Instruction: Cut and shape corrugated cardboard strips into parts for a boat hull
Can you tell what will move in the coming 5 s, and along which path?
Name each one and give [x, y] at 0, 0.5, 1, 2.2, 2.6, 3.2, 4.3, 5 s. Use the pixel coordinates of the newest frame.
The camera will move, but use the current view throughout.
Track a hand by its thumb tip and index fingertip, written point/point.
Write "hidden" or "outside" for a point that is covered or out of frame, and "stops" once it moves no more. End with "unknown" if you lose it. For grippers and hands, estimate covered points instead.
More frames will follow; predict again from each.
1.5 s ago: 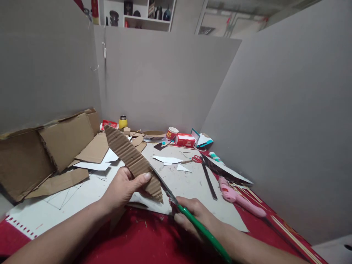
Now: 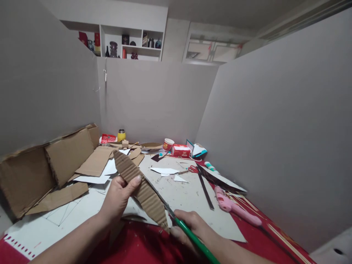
leaf-shaped corrugated cardboard strip: [142, 190] [146, 194] [145, 194] [147, 202] [146, 206] [148, 202] [144, 155] [123, 169]
large scissors with green and orange handles: [175, 218] hidden hidden [173, 221] [169, 219] hidden [191, 165] [176, 202]
left hand: [143, 178]/[144, 184] [145, 182]/[148, 185] [144, 182]/[146, 186] [144, 184]/[147, 188] [143, 183]/[145, 186] [146, 182]/[147, 187] [144, 180]/[149, 176] [135, 172]/[136, 174]

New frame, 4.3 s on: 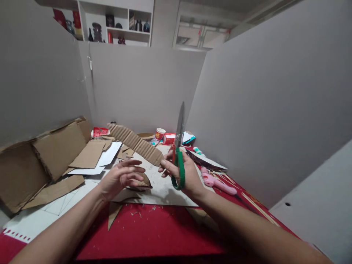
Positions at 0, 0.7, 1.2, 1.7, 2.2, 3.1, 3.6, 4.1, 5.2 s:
leaf-shaped corrugated cardboard strip: [136, 144] [117, 158] [116, 157] [118, 159] [119, 160] [125, 165] [131, 174] [135, 179] [140, 189]
large scissors with green and orange handles: [178, 149] [167, 182] [162, 191] [163, 194] [163, 194] [164, 197] [164, 198] [163, 198] [162, 194]
left hand: [136, 166]/[141, 163] [128, 159]/[129, 162] [131, 162]/[131, 165] [133, 164]/[135, 166] [134, 165]/[135, 166] [132, 164]/[134, 166] [138, 170]/[139, 173] [135, 167]/[137, 171] [135, 169]/[137, 174]
right hand: [160, 161]/[167, 159] [160, 192]/[166, 191] [158, 203]/[159, 197] [157, 203]/[163, 203] [157, 201]/[167, 205] [157, 204]/[166, 208] [156, 204]/[163, 209] [155, 203]/[159, 205] [155, 203]/[161, 204]

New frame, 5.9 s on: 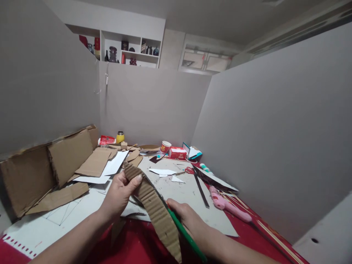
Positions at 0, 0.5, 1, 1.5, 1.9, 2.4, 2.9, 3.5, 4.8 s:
leaf-shaped corrugated cardboard strip: [155, 208] [155, 211] [159, 214] [159, 216] [132, 187] [131, 161] [133, 166] [133, 165] [142, 179]
large scissors with green and orange handles: [169, 210] [170, 211] [170, 210] [169, 210] [167, 221] [143, 257] [180, 195] [185, 195] [189, 200]
left hand: [143, 176]/[143, 178] [145, 178]/[144, 182] [148, 179]/[145, 184] [147, 177]/[144, 184] [117, 155]/[118, 160] [120, 155]/[119, 156] [124, 157]/[120, 158] [122, 156]/[119, 158] [151, 182]/[149, 185]
right hand: [163, 216]/[165, 219] [164, 220]/[170, 222] [164, 216]/[166, 219] [163, 217]/[166, 221] [162, 235]/[175, 237] outside/[160, 257] [184, 202]/[182, 197] [163, 197]/[162, 193] [155, 192]/[157, 204]

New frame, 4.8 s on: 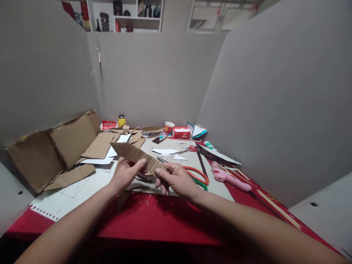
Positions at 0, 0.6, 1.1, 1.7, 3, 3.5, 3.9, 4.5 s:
leaf-shaped corrugated cardboard strip: [140, 158] [123, 149] [122, 147] [124, 139] [131, 149] stops
large scissors with green and orange handles: [186, 174] [178, 172] [196, 149] [178, 166] [175, 172] [175, 172] [176, 174] [176, 176]
left hand: [149, 161]/[147, 163] [138, 152]/[140, 156] [135, 151]/[136, 150] [143, 143]/[141, 144] [148, 152]/[148, 158] [147, 153]/[147, 156] [149, 156]/[149, 161] [150, 157]/[150, 158]
right hand: [153, 169]/[156, 179] [188, 179]/[185, 177] [190, 161]/[191, 154] [173, 174]/[176, 173] [170, 179]/[181, 179] [171, 183]/[176, 179] [171, 185]/[177, 178] [171, 185]/[179, 181]

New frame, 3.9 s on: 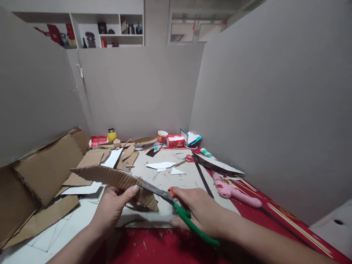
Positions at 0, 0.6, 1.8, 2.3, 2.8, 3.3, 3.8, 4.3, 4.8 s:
leaf-shaped corrugated cardboard strip: [115, 180] [115, 180] [161, 148] [166, 145] [171, 142] [149, 178] [150, 184] [152, 192] [151, 193]
large scissors with green and orange handles: [175, 202] [175, 204] [184, 182] stops
cardboard boat hull: [141, 205] [141, 205] [137, 192] [130, 163] [136, 170] [150, 197] stops
left hand: [139, 186]/[140, 191] [140, 186]/[141, 186] [120, 171]/[119, 166] [113, 163]/[114, 160] [111, 171]/[110, 170] [124, 181]/[122, 183] [125, 181]/[125, 178] [130, 187]/[131, 187] [131, 187]/[133, 186]
right hand: [170, 221]/[177, 208] [170, 219]/[179, 211] [169, 160]/[171, 164] [172, 157]/[175, 161] [176, 154]/[175, 156] [167, 175]/[169, 182] [166, 176]/[163, 179] [167, 186]/[163, 188] [164, 189]/[162, 194]

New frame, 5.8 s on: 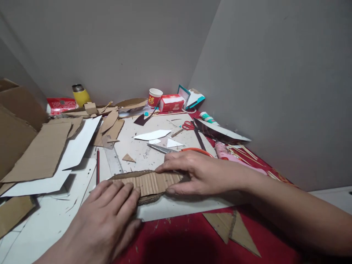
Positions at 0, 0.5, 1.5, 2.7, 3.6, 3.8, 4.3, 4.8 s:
leaf-shaped corrugated cardboard strip: [147, 183] [142, 186] [138, 191] [146, 196] [127, 210] [120, 214] [119, 221] [120, 243]
cardboard boat hull: [137, 190] [131, 187] [120, 197] [129, 202] [116, 204] [111, 202] [114, 219] [117, 231]
left hand: [135, 212]/[141, 193] [133, 213]/[141, 196] [150, 224]/[140, 195] [89, 196]/[88, 173] [107, 185]/[114, 166] [105, 176]/[110, 160] [108, 182]/[116, 162] [113, 189]/[123, 166]
right hand: [169, 192]/[155, 176] [167, 194]/[159, 183] [111, 189]/[100, 179] [123, 188]/[120, 182] [116, 177]/[113, 174] [114, 175]/[112, 175] [113, 179]/[114, 180] [115, 186]/[115, 186]

